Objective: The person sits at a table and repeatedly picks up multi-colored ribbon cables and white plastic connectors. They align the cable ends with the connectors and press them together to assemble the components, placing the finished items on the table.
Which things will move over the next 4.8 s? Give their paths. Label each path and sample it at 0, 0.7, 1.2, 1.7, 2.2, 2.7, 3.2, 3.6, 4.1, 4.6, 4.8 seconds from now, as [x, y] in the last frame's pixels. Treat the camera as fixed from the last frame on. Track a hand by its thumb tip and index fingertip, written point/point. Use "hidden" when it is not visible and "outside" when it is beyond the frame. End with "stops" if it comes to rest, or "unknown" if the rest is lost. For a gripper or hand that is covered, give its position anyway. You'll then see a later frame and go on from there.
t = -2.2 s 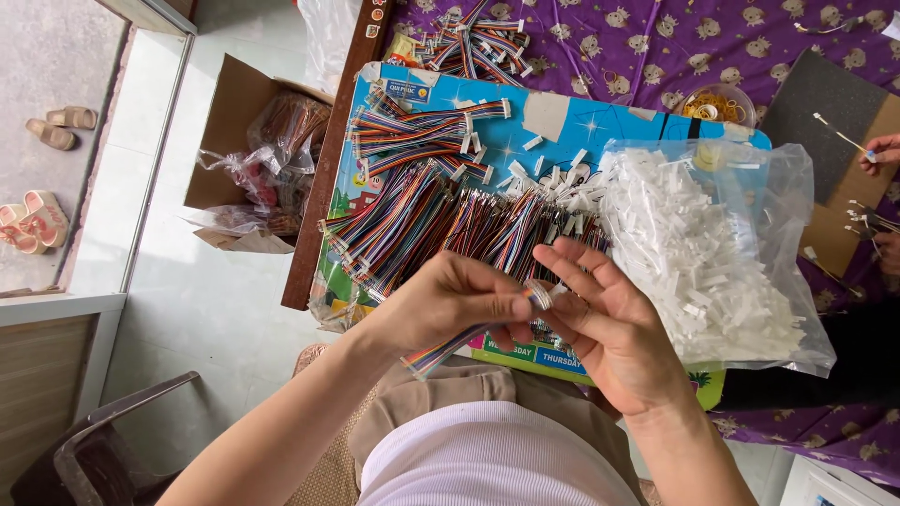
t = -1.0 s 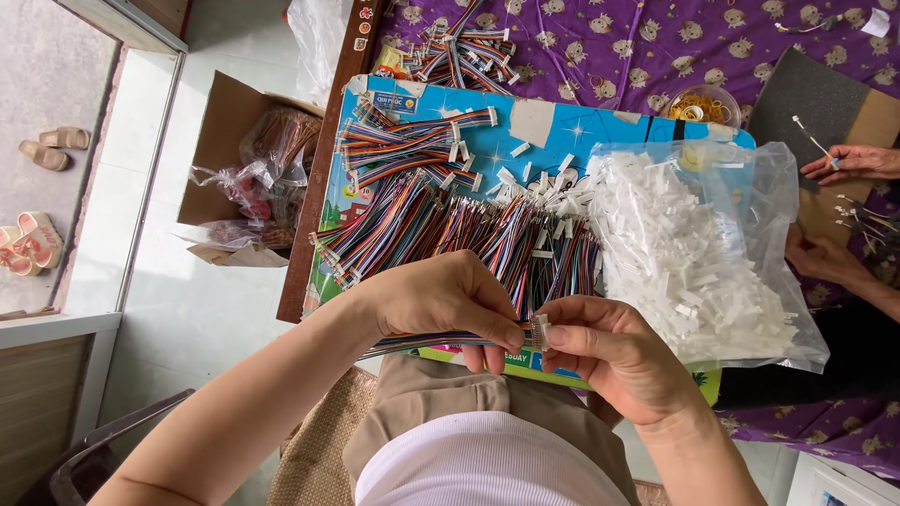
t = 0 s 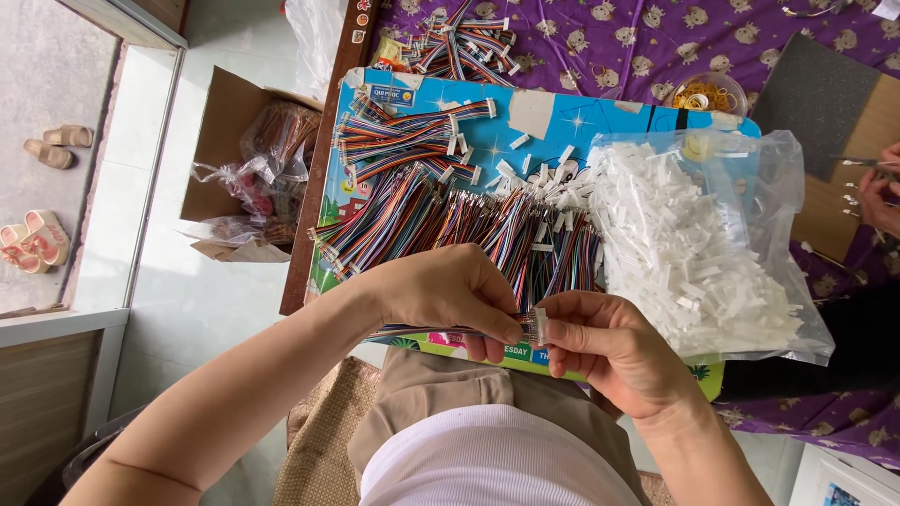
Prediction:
multi-colored ribbon cable: [450, 330] [449, 331] [451, 328] [434, 336] [431, 339] [440, 313] [441, 316] [442, 314] [445, 303] stops
white plastic connector: [540, 325] [540, 327] [538, 325] [541, 324] [540, 329] [540, 303] [532, 312] [530, 314] [534, 294] [532, 302] [530, 300]
left hand: [520, 338]/[500, 348] [519, 337]/[528, 336] [519, 333]/[528, 333] [524, 332]/[529, 338] [519, 335]/[531, 337] [533, 312]/[516, 336] [522, 317]/[502, 344] [516, 316]/[492, 347] [520, 300]/[515, 303] [513, 286]/[508, 304] [513, 291]/[498, 310]
right hand: [551, 330]/[539, 313] [547, 328]/[536, 315] [539, 328]/[534, 315] [551, 326]/[542, 317] [546, 329]/[537, 320] [546, 313]/[546, 296] [529, 325]/[532, 310] [525, 329]/[529, 312] [534, 302]/[535, 286] [528, 308]/[533, 298] [525, 307]/[529, 297]

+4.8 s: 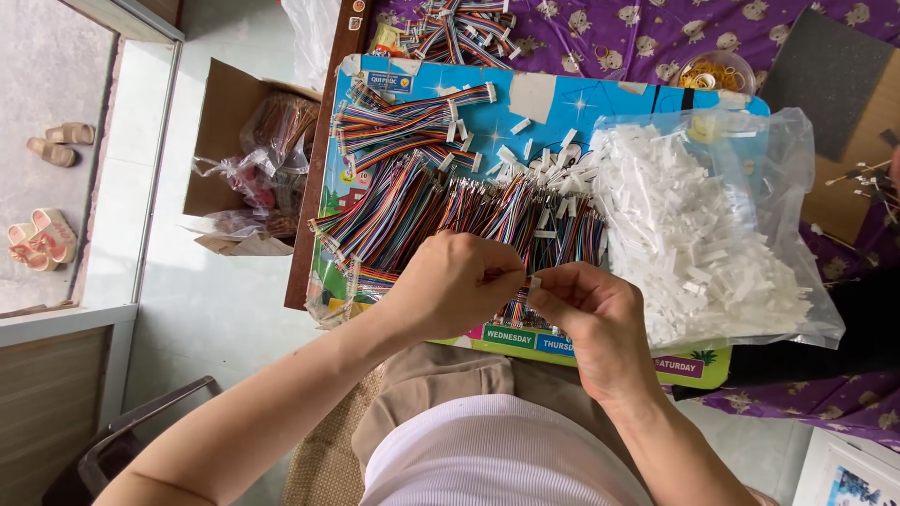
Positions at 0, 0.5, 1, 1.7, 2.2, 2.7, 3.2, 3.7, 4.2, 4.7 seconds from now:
multi-colored ribbon cable: [443, 290] [414, 99] [392, 102] hidden hidden hidden hidden hidden hidden hidden
white plastic connector: [533, 287] [454, 108] hidden hidden hidden hidden hidden hidden hidden hidden
handful of white plastic connectors: [570, 174] [570, 174] [550, 174] [558, 172] [609, 159] [644, 220] [577, 333] [583, 346] [590, 359] [634, 330]
multi-colored ribbon cable: hidden hidden hidden hidden hidden hidden [583, 261] [546, 226] [530, 266] [528, 330]
left hand: [516, 278]/[500, 297] [434, 98]/[444, 98] [441, 142]/[447, 131] [475, 213]/[482, 212] [535, 318]/[546, 307] [561, 317]/[536, 290] [563, 306]/[565, 281] [557, 302]/[524, 325] [546, 202]/[563, 209] [578, 300]/[576, 315]
right hand: [527, 294]/[531, 283] [578, 148]/[577, 124] [534, 160]/[555, 169] [532, 165]/[554, 179] [627, 103]/[610, 126] [666, 197]/[653, 191] [560, 284]/[560, 320] [540, 326]/[549, 352] [539, 361]/[514, 346] [597, 266]/[565, 265]

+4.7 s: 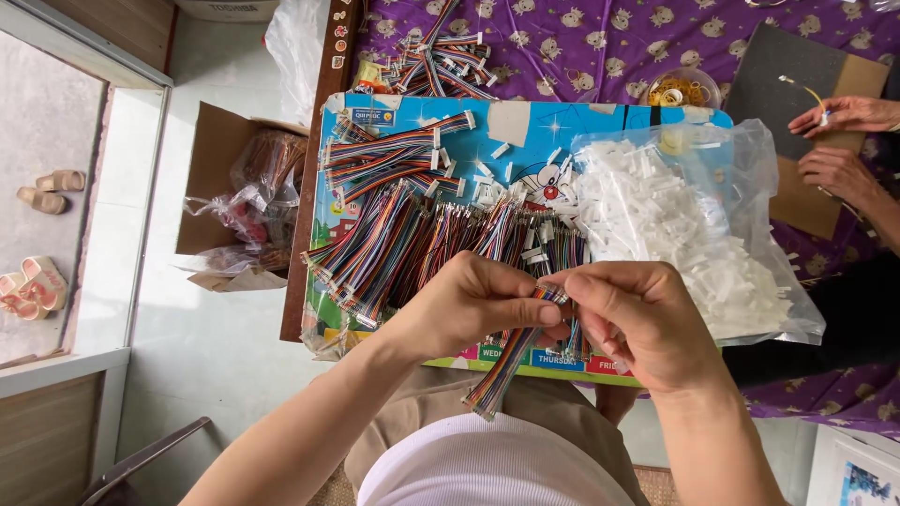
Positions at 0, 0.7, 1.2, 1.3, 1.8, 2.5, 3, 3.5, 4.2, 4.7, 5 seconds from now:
handful of white plastic connectors: [616, 342] [594, 317] [575, 348] [573, 355] [595, 367] [603, 371] [602, 370] [590, 335] [579, 332] stops
multi-colored ribbon cable: [515, 349] [527, 303] [528, 316] [531, 320] [451, 347] [452, 344] [454, 340] [452, 336] [455, 331] [467, 331] [454, 321]
white plastic connector: hidden hidden [538, 299] [535, 298] [543, 332] [545, 332] [543, 334] [540, 327] [531, 321] stops
left hand: [558, 317]/[558, 331] [543, 295]/[551, 305] [543, 326]/[547, 332] [541, 327]/[551, 340] [519, 343]/[519, 357] [517, 343]/[517, 357] [517, 346]/[528, 342] [518, 338]/[529, 335] [515, 330]/[507, 355] [506, 303]/[501, 323] [514, 301]/[494, 312]
right hand: [575, 283]/[547, 284] [613, 281]/[551, 253] [553, 318]/[534, 296] [544, 323]/[530, 314] [555, 340]/[539, 327] [555, 341]/[535, 322] [549, 338]/[533, 316] [542, 333]/[535, 319] stops

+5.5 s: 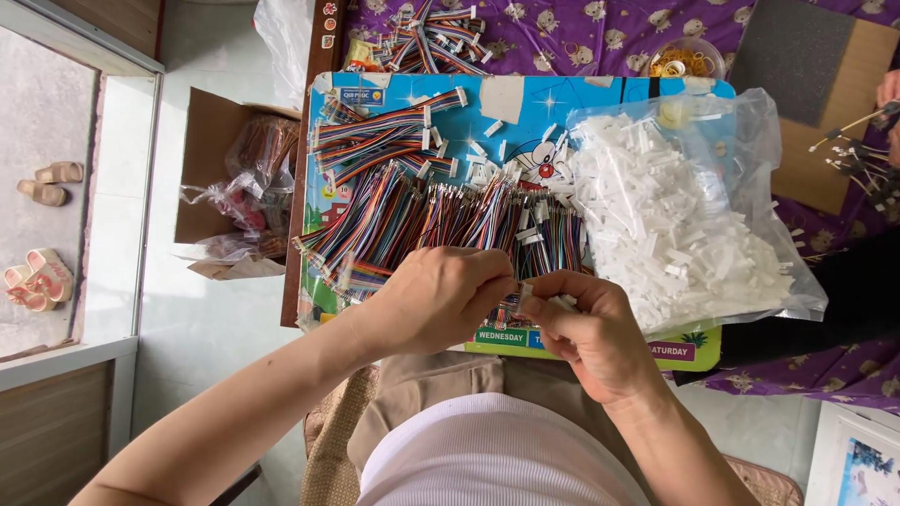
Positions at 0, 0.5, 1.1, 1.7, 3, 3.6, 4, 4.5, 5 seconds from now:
handful of white plastic connectors: [566, 306] [560, 303] [557, 309] [557, 301] hidden hidden [588, 365] hidden hidden
multi-colored ribbon cable: [429, 288] [425, 283] [417, 295] [415, 297] [398, 145] stops
white plastic connector: [525, 295] [521, 294] [518, 299] [517, 290] [457, 129] stops
multi-colored ribbon cable: hidden hidden hidden hidden [574, 264] [549, 264] [551, 248] [560, 223] [496, 238]
left hand: [508, 284]/[495, 294] [500, 284]/[475, 309] [503, 297]/[478, 322] [501, 291]/[483, 304] [572, 294]/[564, 307] [546, 308]/[531, 325] [556, 292]/[541, 310] [557, 297]/[527, 327] [481, 163]/[503, 171]
right hand: [526, 305]/[525, 296] [521, 306]/[521, 295] [519, 312]/[518, 305] [518, 299]/[518, 287] [600, 306]/[593, 316] [567, 312]/[563, 329] [572, 312]/[570, 340] [544, 320]/[548, 347] [522, 340]/[547, 382]

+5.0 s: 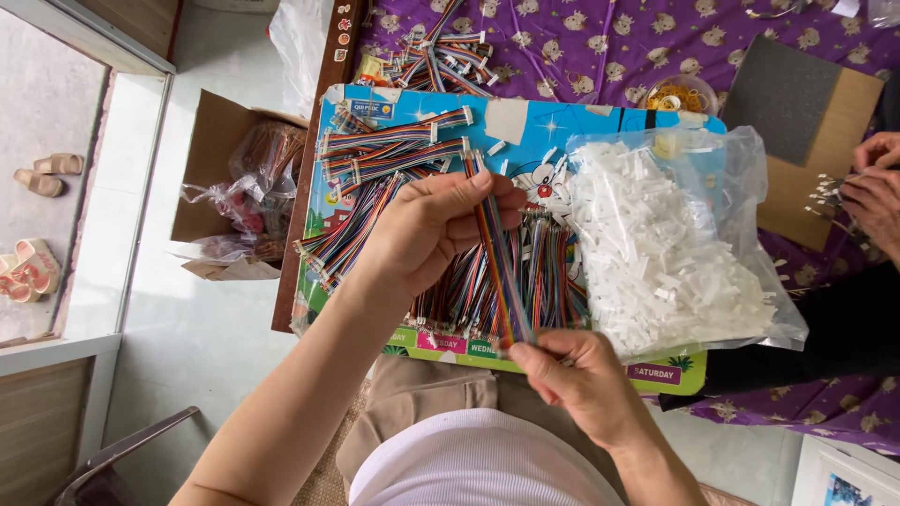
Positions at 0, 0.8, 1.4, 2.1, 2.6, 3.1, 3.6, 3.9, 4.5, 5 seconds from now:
multi-colored ribbon cable: [496, 253] [510, 331] [500, 329] [496, 326] [494, 329] [489, 342] [489, 350] [480, 348] [464, 335] [472, 329]
left hand: [487, 181]/[507, 190] [561, 315]/[555, 335] [551, 308]/[548, 328] [543, 305]/[542, 322] [538, 309]/[534, 327] [535, 317]/[529, 336] [537, 324]/[528, 341] [543, 311]/[540, 337] [539, 294]/[540, 309] [534, 294]/[537, 310]
right hand: [516, 354]/[539, 396] [567, 263]/[550, 280] [568, 267]/[554, 296] [574, 264]/[570, 323] [566, 275]/[559, 312] [556, 274]/[539, 289] [542, 276]/[532, 301] [543, 271]/[538, 286] [548, 265]/[535, 277] [576, 266]/[535, 269]

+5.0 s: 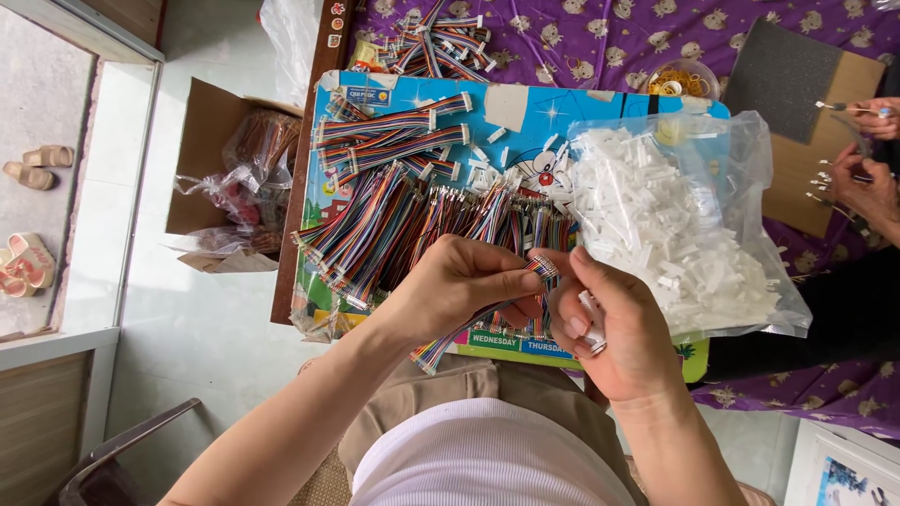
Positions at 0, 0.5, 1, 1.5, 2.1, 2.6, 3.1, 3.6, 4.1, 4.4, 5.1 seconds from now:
handful of white plastic connectors: [592, 322] [586, 328] [578, 337] [589, 344] [595, 327] [594, 323] [591, 329] [590, 329] [588, 335] [587, 328] [578, 325]
multi-colored ribbon cable: [475, 318] [474, 323] [469, 321] [470, 323] [446, 321] [444, 319] [442, 323] [440, 320] [442, 325] stops
white plastic connector: hidden hidden hidden [529, 293] [542, 309] [541, 309] [537, 314] [537, 316] [538, 322] [534, 320] [525, 319]
left hand: [539, 282]/[541, 298] [537, 311]/[537, 322] [527, 302]/[526, 314] [530, 328]/[534, 330] [520, 327]/[524, 329] [519, 325]/[522, 326] [519, 330]/[521, 333] [517, 330]/[519, 333] [516, 339]/[518, 341] [516, 339]/[519, 338] [510, 334]/[515, 336]
right hand: [580, 253]/[538, 257] [557, 279]/[542, 263] [538, 305]/[531, 282] [544, 307]/[528, 294] [552, 318]/[535, 297] [552, 320]/[538, 303] [547, 321]/[533, 300] [548, 322]/[535, 302] [549, 326]/[535, 306] [543, 326]/[534, 306] [531, 324]/[523, 314]

